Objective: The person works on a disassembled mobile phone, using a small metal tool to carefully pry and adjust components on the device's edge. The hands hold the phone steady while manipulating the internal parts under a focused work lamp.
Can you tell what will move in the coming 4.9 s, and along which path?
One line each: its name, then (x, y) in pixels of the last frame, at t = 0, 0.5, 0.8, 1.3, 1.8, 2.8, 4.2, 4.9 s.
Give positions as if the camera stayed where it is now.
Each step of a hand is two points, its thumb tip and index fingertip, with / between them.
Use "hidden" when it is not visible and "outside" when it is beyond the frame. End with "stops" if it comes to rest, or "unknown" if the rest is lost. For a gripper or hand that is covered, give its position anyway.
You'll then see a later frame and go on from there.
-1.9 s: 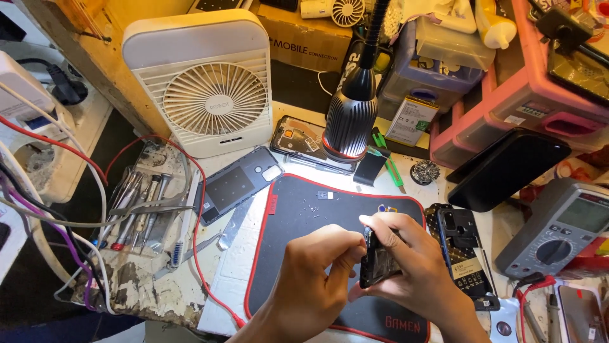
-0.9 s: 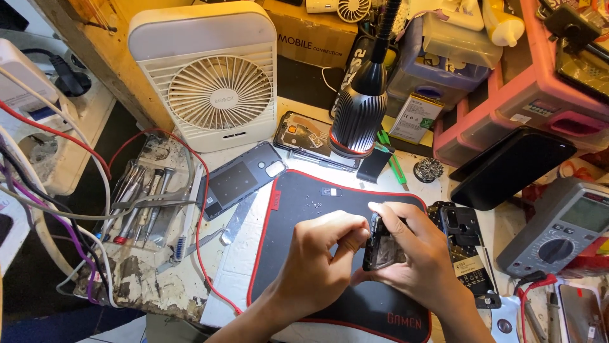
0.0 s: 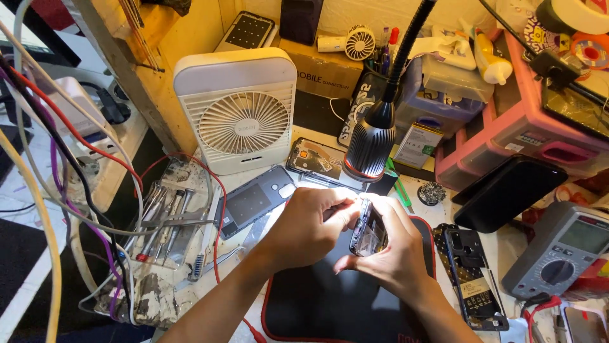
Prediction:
disassembled black smartphone: (368, 230) (366, 209) (358, 204) (362, 210) (363, 211) (359, 213) stops
left hand: (353, 211)/(341, 229) (353, 203)/(360, 209) (348, 191)/(356, 199) (354, 193)/(356, 210) (362, 203)/(366, 200) (359, 201)/(368, 203) (355, 203)/(361, 209) (354, 201)/(361, 209)
right hand: (332, 270)/(362, 200) (330, 243)/(364, 177) (332, 231)/(362, 172) (336, 232)/(363, 174) (338, 233)/(371, 172) (340, 227)/(364, 170) (338, 228)/(359, 176) (338, 231)/(358, 176)

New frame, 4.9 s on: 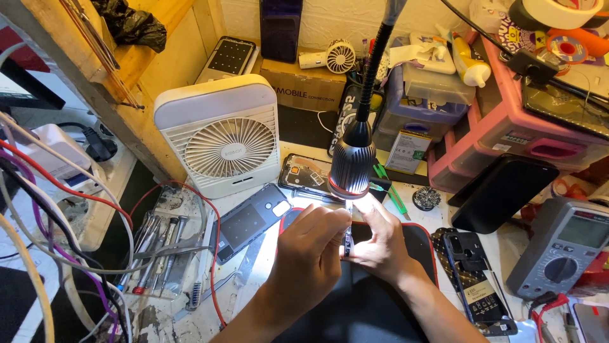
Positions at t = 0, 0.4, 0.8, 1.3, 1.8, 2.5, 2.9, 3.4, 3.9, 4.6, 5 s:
right hand: (331, 248)/(346, 191) (328, 249)/(348, 188) (334, 243)/(344, 195) (336, 240)/(349, 187) (327, 247)/(346, 190) (342, 247)/(341, 196) (328, 246)/(345, 190) (327, 250)/(342, 199) (343, 243)/(343, 196) (328, 254)/(340, 199) (327, 250)/(341, 197)

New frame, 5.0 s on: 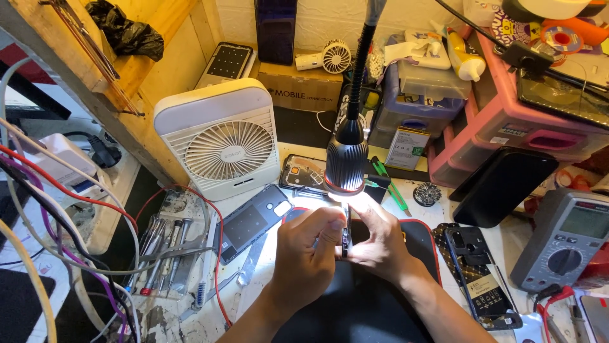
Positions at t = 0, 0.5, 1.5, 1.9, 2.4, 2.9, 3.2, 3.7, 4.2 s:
left hand: (340, 220)/(346, 226) (342, 229)/(346, 233) (337, 237)/(346, 238) (336, 230)/(342, 235) (338, 231)/(344, 234) (337, 228)/(342, 229) (340, 234)/(345, 231) (337, 228)/(344, 231) (337, 230)/(340, 235)
right hand: (328, 248)/(340, 196) (349, 246)/(341, 203) (326, 245)/(342, 190) (334, 243)/(336, 196) (330, 240)/(338, 188) (326, 241)/(338, 188) (339, 242)/(340, 187) (333, 239)/(338, 189) (355, 250)/(334, 193)

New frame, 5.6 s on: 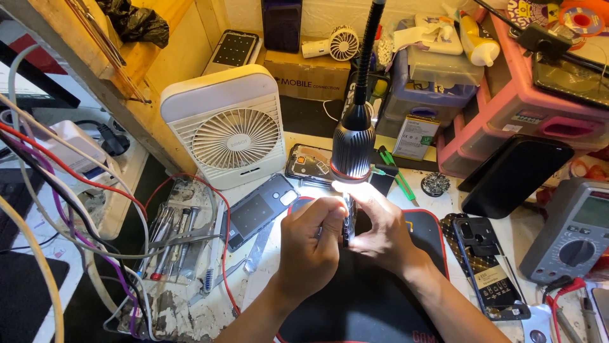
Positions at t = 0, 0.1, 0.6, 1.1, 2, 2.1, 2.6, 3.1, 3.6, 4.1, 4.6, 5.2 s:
disassembled black smartphone: (348, 219) (349, 219) (350, 217) (350, 214) (351, 216) (351, 216) (351, 215) (352, 217) (360, 215) (365, 226) (370, 224) (359, 223)
left hand: (341, 208)/(348, 217) (341, 210)/(346, 215) (343, 217)/(350, 222) (343, 222)/(350, 227) (341, 207)/(344, 228) (343, 208)/(348, 224) (349, 215)/(353, 215) (339, 207)/(348, 220) (336, 210)/(341, 208) (338, 209)/(344, 208) (343, 211)/(348, 208) (336, 208)/(339, 207)
right hand: (339, 224)/(339, 186) (351, 226)/(338, 186) (352, 233)/(339, 182) (356, 239)/(339, 183) (341, 231)/(341, 184) (358, 235)/(342, 183) (360, 235)/(342, 183) (338, 228)/(345, 183) (335, 228)/(361, 176) (351, 227)/(363, 197) (350, 224)/(365, 204) (338, 232)/(364, 206)

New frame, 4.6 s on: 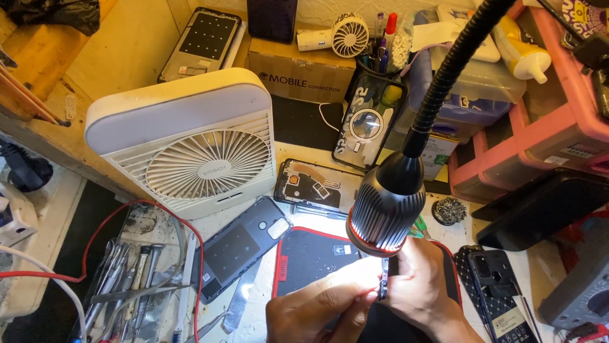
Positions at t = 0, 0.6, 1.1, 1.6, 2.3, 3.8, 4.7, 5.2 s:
disassembled black smartphone: (383, 274) (371, 273) (369, 275) stops
left hand: (369, 296)/(373, 286) (359, 289)/(361, 283) (351, 288)/(364, 280) (358, 294)/(358, 286) (364, 296)/(364, 292) (372, 298)/(369, 295) (375, 300)/(370, 292) (375, 306)/(373, 297)
right hand: (358, 271)/(378, 248) (345, 285)/(375, 250) (347, 282)/(366, 245) (357, 275)/(360, 233) (356, 277)/(354, 242) (355, 287)/(352, 240) (357, 289)/(354, 239) (363, 278)/(356, 234)

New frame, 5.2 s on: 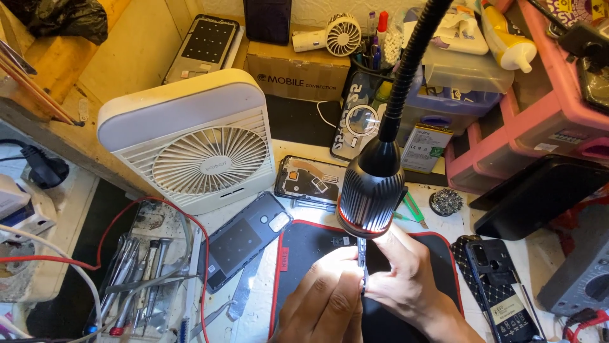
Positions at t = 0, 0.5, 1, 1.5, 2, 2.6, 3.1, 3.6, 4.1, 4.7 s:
right hand: (357, 264)/(349, 221) (368, 268)/(353, 213) (372, 270)/(357, 211) (370, 268)/(353, 213) (350, 264)/(348, 217) (372, 276)/(347, 215) (343, 265)/(345, 218) (364, 271)/(359, 211) stops

